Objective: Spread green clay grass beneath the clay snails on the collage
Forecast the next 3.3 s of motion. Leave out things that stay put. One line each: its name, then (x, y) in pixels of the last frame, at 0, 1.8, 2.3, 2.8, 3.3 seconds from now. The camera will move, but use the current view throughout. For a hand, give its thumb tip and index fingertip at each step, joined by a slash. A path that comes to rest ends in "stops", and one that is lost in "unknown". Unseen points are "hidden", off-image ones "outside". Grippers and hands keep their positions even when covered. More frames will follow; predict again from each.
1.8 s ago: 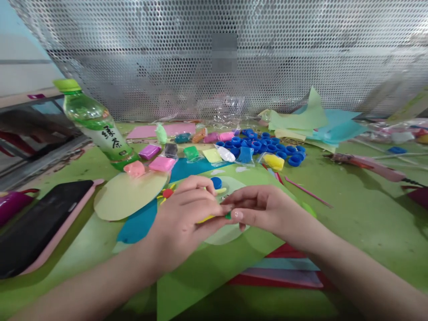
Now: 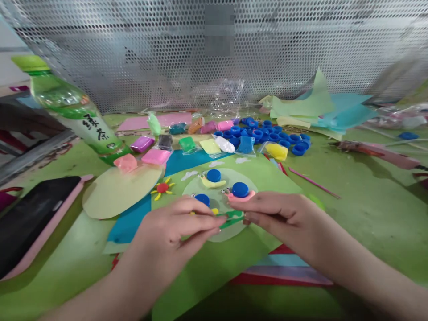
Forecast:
green clay strip: (233, 217) hidden (229, 228) stops

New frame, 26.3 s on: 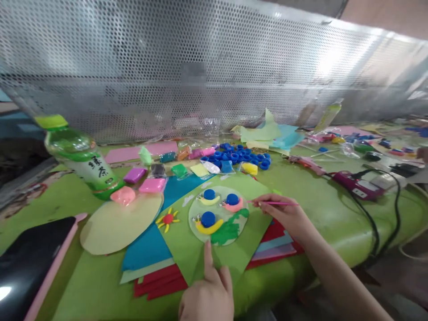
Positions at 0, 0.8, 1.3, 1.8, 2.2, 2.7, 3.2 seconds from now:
pink clay sculpting tool: (274, 203) (242, 230) (250, 252) (223, 246) (215, 246) (209, 246) (236, 245)
left hand: (210, 282)/(210, 282) (198, 276)/(188, 267) (196, 277)/(191, 261) (200, 279)/(200, 245) (204, 275)/(203, 248) (204, 278)/(200, 252) (204, 273)/(201, 248)
right hand: (259, 203)/(254, 204) (231, 238)/(225, 243) (239, 254)/(232, 258) (234, 249)/(226, 261) (227, 248)/(220, 259) (224, 251)/(209, 261) (228, 248)/(220, 251)

